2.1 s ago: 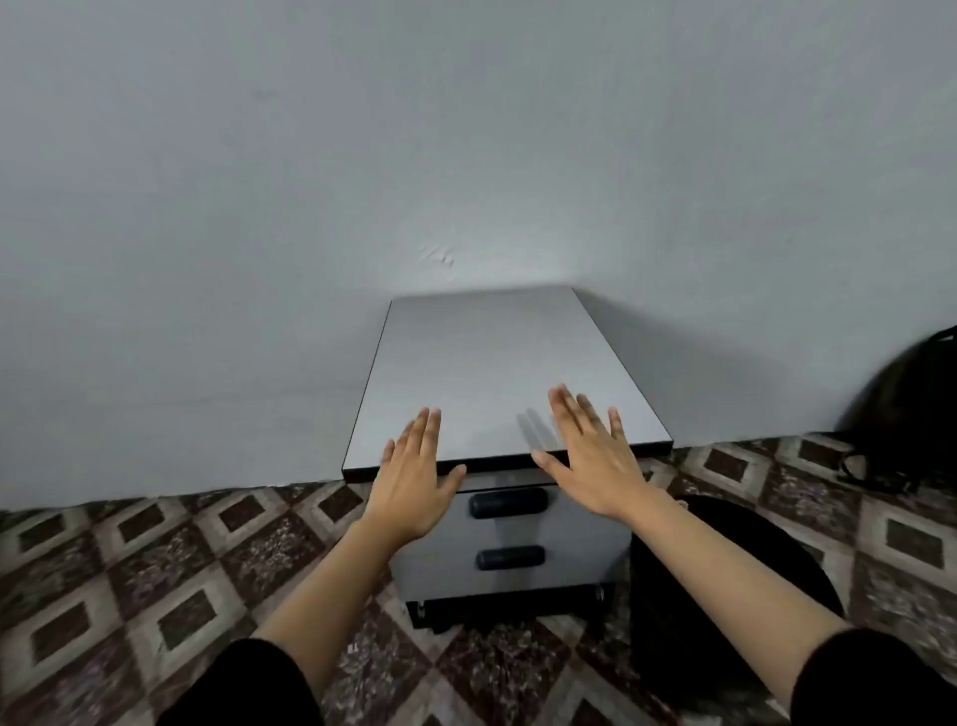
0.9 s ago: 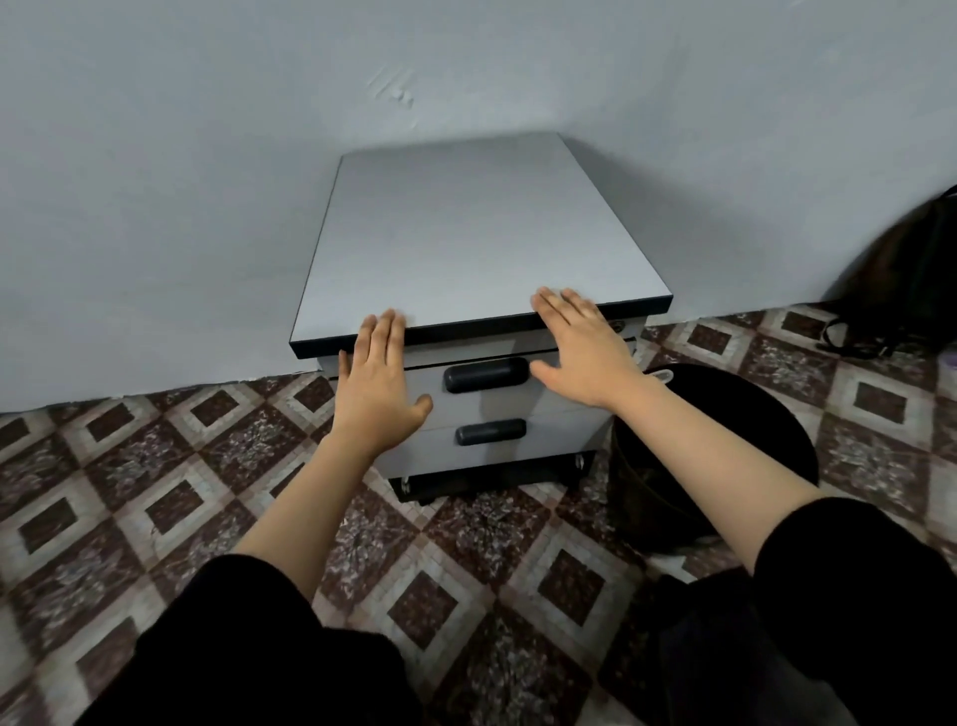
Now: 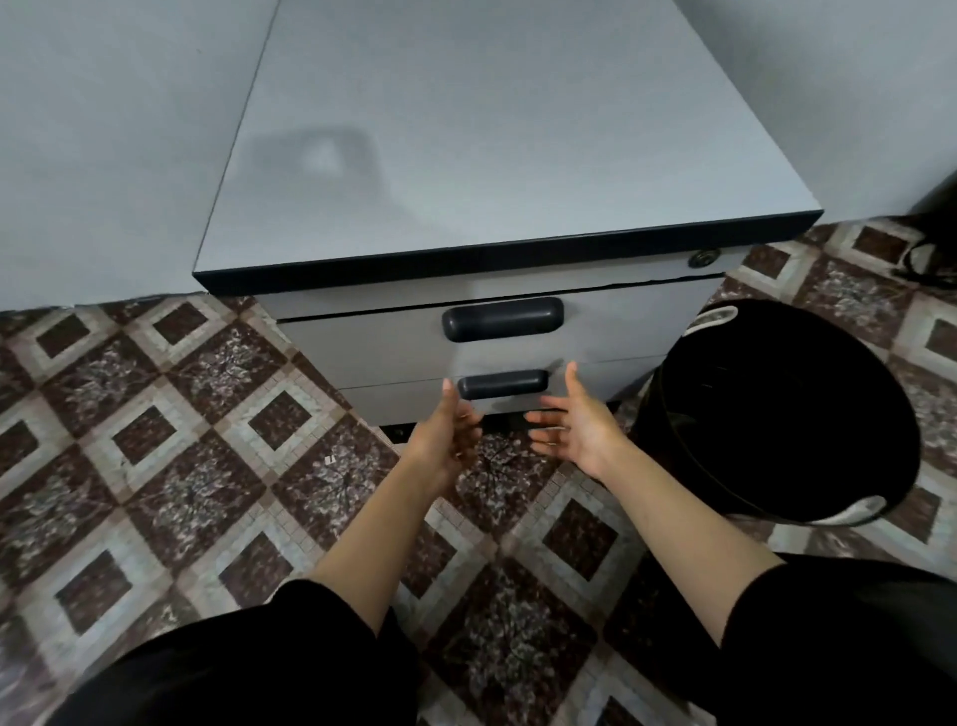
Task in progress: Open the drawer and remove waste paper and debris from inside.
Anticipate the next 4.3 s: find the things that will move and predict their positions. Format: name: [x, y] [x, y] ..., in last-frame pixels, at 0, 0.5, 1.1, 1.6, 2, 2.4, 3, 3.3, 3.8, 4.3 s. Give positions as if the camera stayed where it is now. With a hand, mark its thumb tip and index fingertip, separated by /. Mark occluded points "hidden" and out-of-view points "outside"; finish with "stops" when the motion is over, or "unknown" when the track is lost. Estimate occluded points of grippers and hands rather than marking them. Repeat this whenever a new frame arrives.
grey lower drawer with black handle: [502, 388] [503, 386] [504, 402] [504, 422] [510, 466] [512, 483] [511, 479] [514, 497] [517, 531] [517, 547]
left hand: [452, 378]/[481, 409] [449, 366]/[476, 406] [442, 367]/[485, 418] [463, 414]/[481, 457] [467, 477]/[484, 520] [466, 507]/[484, 558] [467, 509]/[482, 556] [467, 534]/[487, 588] [470, 608]/[493, 674] [476, 644]/outside
right hand: [565, 362]/[531, 401] [571, 353]/[527, 391] [553, 354]/[510, 403] [535, 400]/[529, 445] [550, 458]/[546, 501] [559, 486]/[560, 524] [564, 485]/[564, 516] [563, 511]/[564, 548] [578, 595]/[575, 659] [579, 632]/outside

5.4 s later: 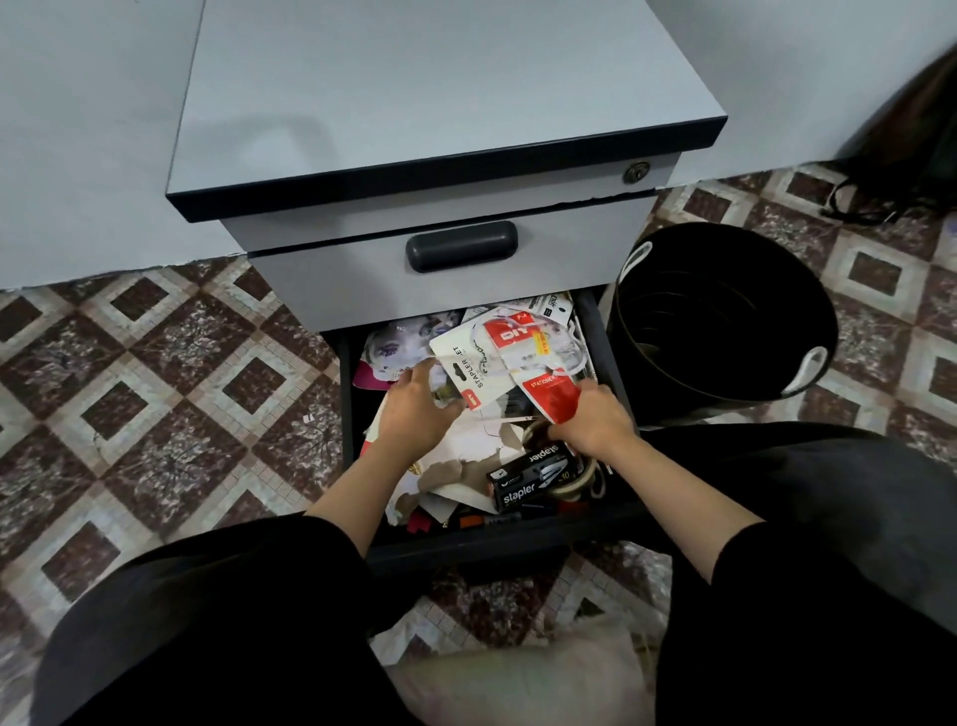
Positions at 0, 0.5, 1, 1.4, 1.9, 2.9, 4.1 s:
white stapler set packaging cards: [478, 364] [480, 365] [492, 385] [479, 387] [463, 401] [629, 319] [719, 358]
red and white DIY stationery packet: [538, 367] [540, 385] [546, 382] [543, 366] [584, 344] [818, 334] [746, 343]
left hand: [464, 398]/[430, 358] [479, 374]/[462, 372] [480, 381]/[477, 379] [467, 388]/[460, 382] [417, 408]/[412, 415] [587, 316]/[594, 324] [651, 326]/[635, 339]
right hand: [544, 436]/[577, 389] [532, 414]/[566, 385] [529, 409]/[546, 325] [541, 368]/[548, 344] [616, 351]/[620, 349] [882, 328]/[859, 327] [803, 333]/[796, 334]

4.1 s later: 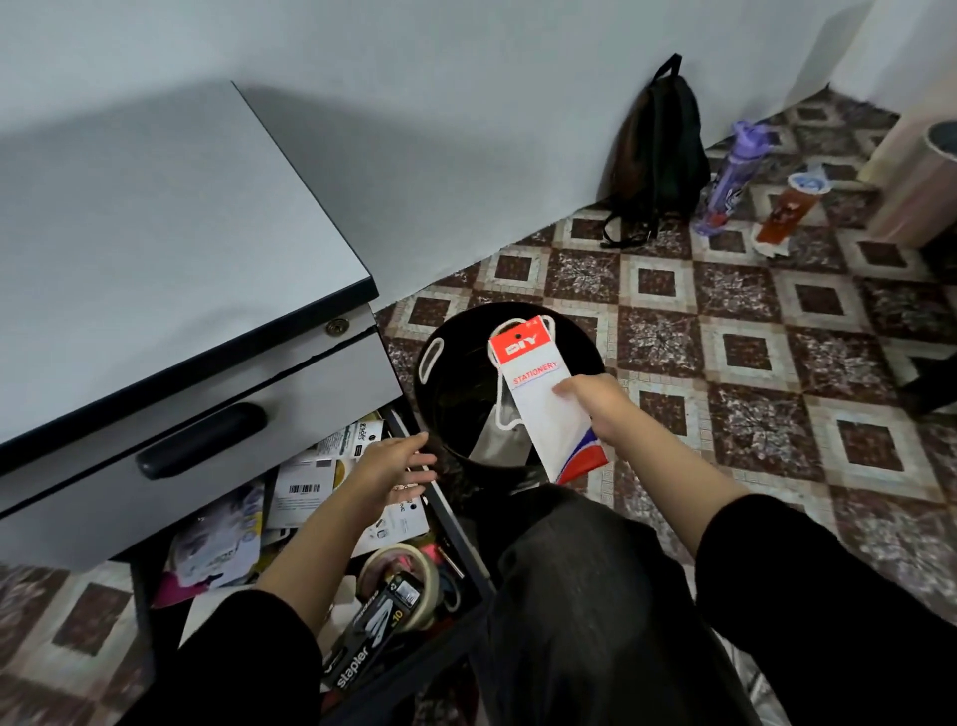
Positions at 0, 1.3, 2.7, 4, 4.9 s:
red and white DIY stationery packet: [546, 398] [522, 424] stops
torn white cardboard packaging: [332, 617] [301, 610] [313, 659] [258, 574] [455, 440]
black stapler box with packaging card: [372, 632] [372, 632] [373, 565] [443, 443] [603, 382]
left hand: [427, 435]/[427, 446] [207, 636]/[222, 644] [260, 662]/[239, 627] [211, 621]/[232, 610] [442, 455]/[448, 452]
right hand: [555, 393]/[557, 391] [369, 595]/[369, 558] [374, 595]/[355, 541] [426, 440]/[422, 418] [622, 376]/[610, 365]

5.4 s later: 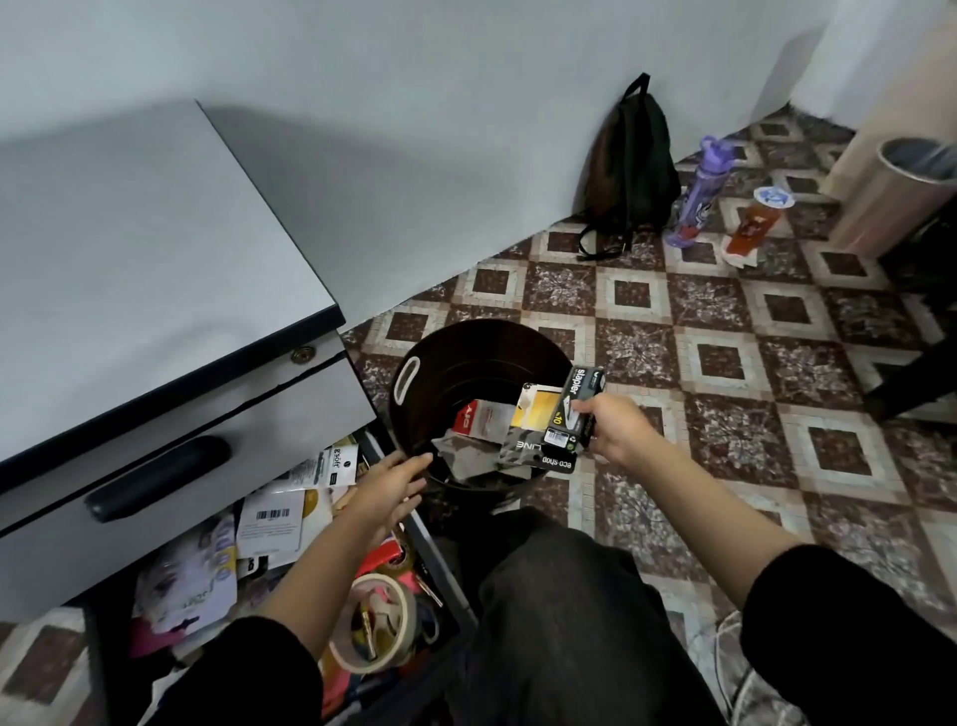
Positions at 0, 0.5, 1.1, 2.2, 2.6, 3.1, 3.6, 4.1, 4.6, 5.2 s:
black stapler box with packaging card: [556, 419] [472, 443] stops
white and blue value pack wrappers: outside outside outside [242, 710] [249, 714] [197, 670] [188, 622] [200, 617] [192, 628] [179, 659]
red packet and small blue box: hidden [375, 543] [375, 543] [375, 543] [369, 548] [364, 545] [349, 540] [364, 531] [342, 518] [329, 544]
left hand: [431, 456]/[406, 450] [400, 462]/[383, 454] [297, 553]/[308, 541] [220, 683]/[195, 637] [221, 713]/[219, 668] [169, 682]/[171, 668] [143, 643]/[153, 621] [159, 633]/[166, 616] [147, 647]/[153, 629] [118, 708]/[133, 685]
right hand: [570, 413]/[566, 401] [512, 397]/[540, 394] [421, 461]/[424, 462] [320, 570]/[322, 574] [339, 558]/[343, 558] [354, 542]/[348, 546] [302, 581]/[337, 503] [349, 563]/[360, 501] [348, 536]/[348, 506] [324, 581]/[337, 554]

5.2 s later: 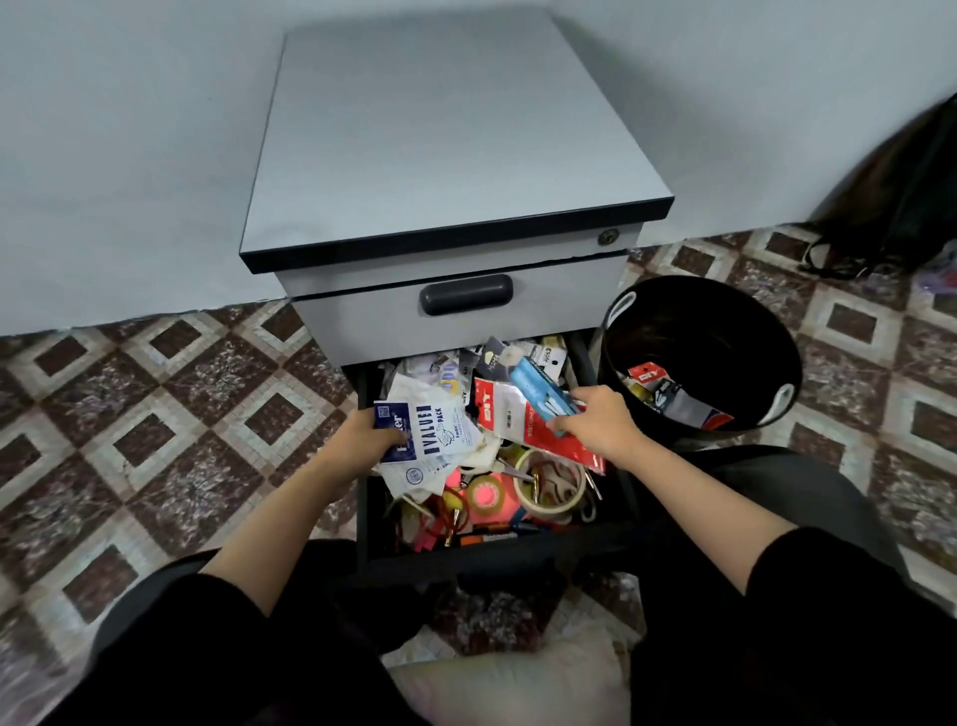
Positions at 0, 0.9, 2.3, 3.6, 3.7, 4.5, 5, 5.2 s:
white and blue value pack wrappers: [423, 433] [540, 406] [662, 358] stops
red packet and small blue box: [535, 407] [686, 377] [712, 379] [656, 385] stops
long white backing card: hidden hidden hidden [582, 389] [582, 389] [568, 380] [563, 388] [563, 390]
left hand: [403, 437]/[411, 428] [538, 413]/[557, 415] [627, 356]/[610, 373] [436, 432]/[448, 444] [414, 440]/[426, 453] [437, 442]/[434, 449] [454, 443]/[452, 449] [461, 445]/[453, 457]
right hand: [548, 424]/[556, 411] [739, 386]/[736, 380] [769, 379]/[771, 380] [593, 404]/[597, 410] [576, 414]/[578, 419] [540, 413]/[557, 398] [565, 413]/[566, 410] [574, 415]/[571, 413]

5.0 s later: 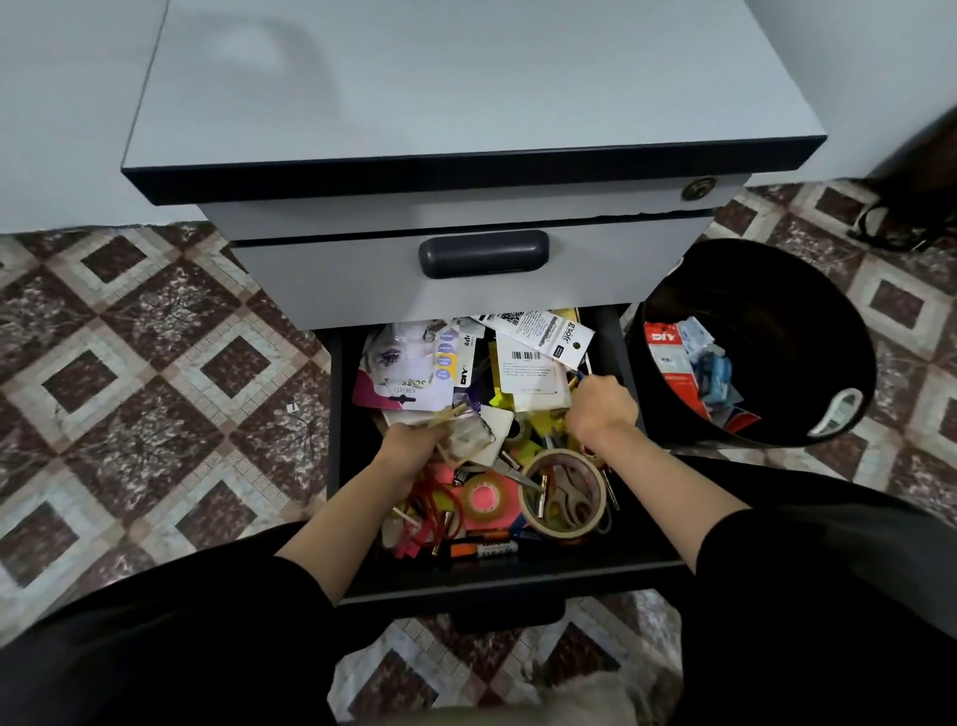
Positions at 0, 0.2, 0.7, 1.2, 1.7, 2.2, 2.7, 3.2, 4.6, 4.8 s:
long white backing card: [586, 374] [585, 376] [590, 378] [611, 423] [598, 428] [600, 426] [562, 399] [523, 371] [533, 376] [553, 376]
clear plastic wrapper with yellow trim: [461, 433] [464, 433] [474, 440] [475, 443] [483, 440] [490, 450] [417, 382] [429, 384] stops
purple packet with face picture: [408, 365] [408, 365] [408, 365] [408, 365] [408, 365] [408, 365] [418, 357] [424, 361] [442, 380] [444, 375]
left hand: [448, 431]/[446, 441] [457, 434]/[446, 449] [482, 440]/[470, 456] [471, 438]/[460, 447] [480, 432]/[472, 443] [486, 442]/[485, 450] [409, 379]/[396, 368] [441, 373]/[403, 345] [436, 374]/[373, 369] [436, 377]/[409, 387]
right hand: [586, 406]/[586, 401] [596, 409]/[591, 404] [594, 409]/[601, 403] [626, 412]/[631, 429] [614, 437]/[613, 441] [629, 414]/[632, 419] [590, 391]/[598, 406] [531, 368]/[550, 351] [533, 380]/[541, 363] [556, 371]/[560, 365]

